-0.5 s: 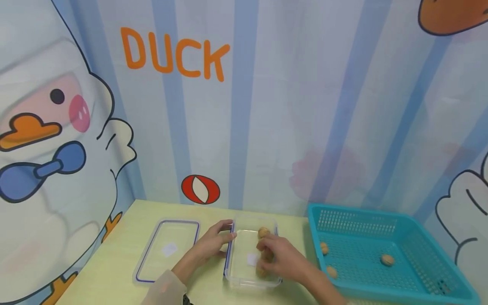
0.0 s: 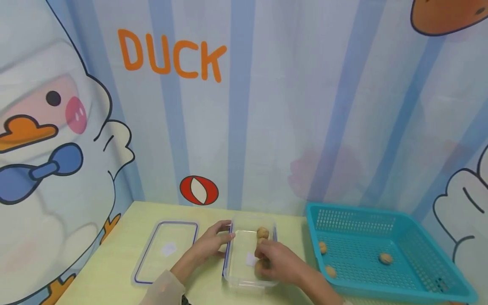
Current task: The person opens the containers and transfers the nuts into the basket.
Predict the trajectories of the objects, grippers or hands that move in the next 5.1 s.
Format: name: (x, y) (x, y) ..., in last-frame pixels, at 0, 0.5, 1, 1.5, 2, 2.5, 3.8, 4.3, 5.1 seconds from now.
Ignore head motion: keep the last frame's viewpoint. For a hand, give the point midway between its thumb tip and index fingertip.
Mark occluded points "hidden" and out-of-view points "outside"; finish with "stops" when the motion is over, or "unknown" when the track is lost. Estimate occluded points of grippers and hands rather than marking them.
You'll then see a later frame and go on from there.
walnut: (261, 269) (261, 269) (260, 269) (260, 269) (257, 259) (279, 244) (331, 234) stops
right hand: (257, 254) (257, 259) (256, 259) (257, 261) (254, 249) (273, 238) (322, 226) stops

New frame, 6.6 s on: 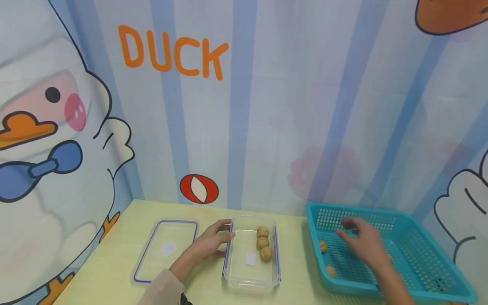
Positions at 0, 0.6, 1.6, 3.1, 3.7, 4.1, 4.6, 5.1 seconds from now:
walnut: (354, 242) (381, 255) stops
walnut: (266, 252) (266, 252) (266, 252) (259, 254) (277, 245) (301, 233) (324, 235) (345, 234)
right hand: (329, 219) (295, 222) (259, 242) (254, 245) (270, 238) (293, 227) (315, 227) (334, 226)

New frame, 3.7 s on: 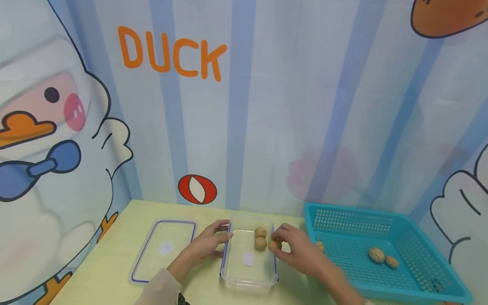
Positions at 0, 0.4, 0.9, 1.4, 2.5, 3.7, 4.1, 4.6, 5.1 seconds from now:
walnut: (274, 245) (299, 233) (321, 235) (342, 234) (336, 223) (329, 236) stops
right hand: (268, 238) (291, 228) (312, 228) (331, 226) (326, 217) (318, 213) (289, 214) (260, 224) (251, 229)

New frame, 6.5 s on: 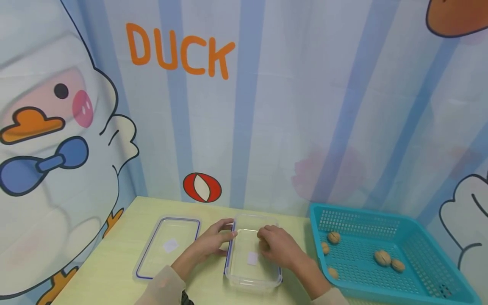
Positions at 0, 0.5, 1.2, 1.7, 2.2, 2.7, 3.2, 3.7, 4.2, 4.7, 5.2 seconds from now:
walnut: (264, 245) (263, 246) (261, 246) (261, 243) (286, 234) (311, 232) (334, 230) (345, 230) (345, 234) (344, 234) (346, 239)
right hand: (260, 235) (261, 237) (259, 236) (257, 234) (278, 227) (302, 224) (325, 222) (335, 222) stops

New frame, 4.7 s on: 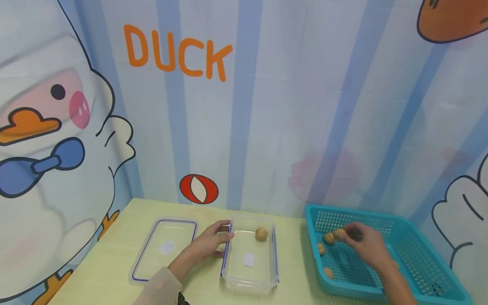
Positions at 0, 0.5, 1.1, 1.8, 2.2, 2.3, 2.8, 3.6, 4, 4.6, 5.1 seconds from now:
walnut: (261, 233) (261, 233) (261, 233) (261, 233) (260, 233) (259, 233) (259, 234) (259, 235) (258, 238) (253, 238) (273, 236)
right hand: (331, 227) (333, 224) (300, 216) (255, 221) (253, 225) (253, 226) (251, 229) (257, 227) (256, 231) (251, 230) (269, 229)

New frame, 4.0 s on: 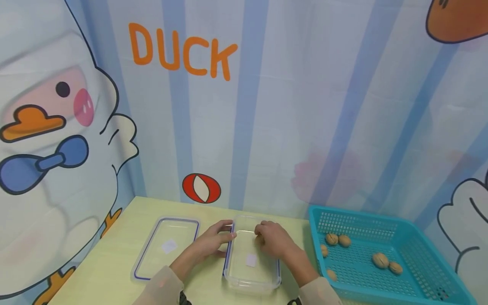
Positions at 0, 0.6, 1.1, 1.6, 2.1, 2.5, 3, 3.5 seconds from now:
walnut: (260, 238) (255, 238) (276, 237) (314, 229) (339, 233) (344, 233) (345, 235) (334, 248)
right hand: (258, 231) (253, 230) (271, 230) (305, 225) (328, 226) (334, 227) (336, 228) unknown

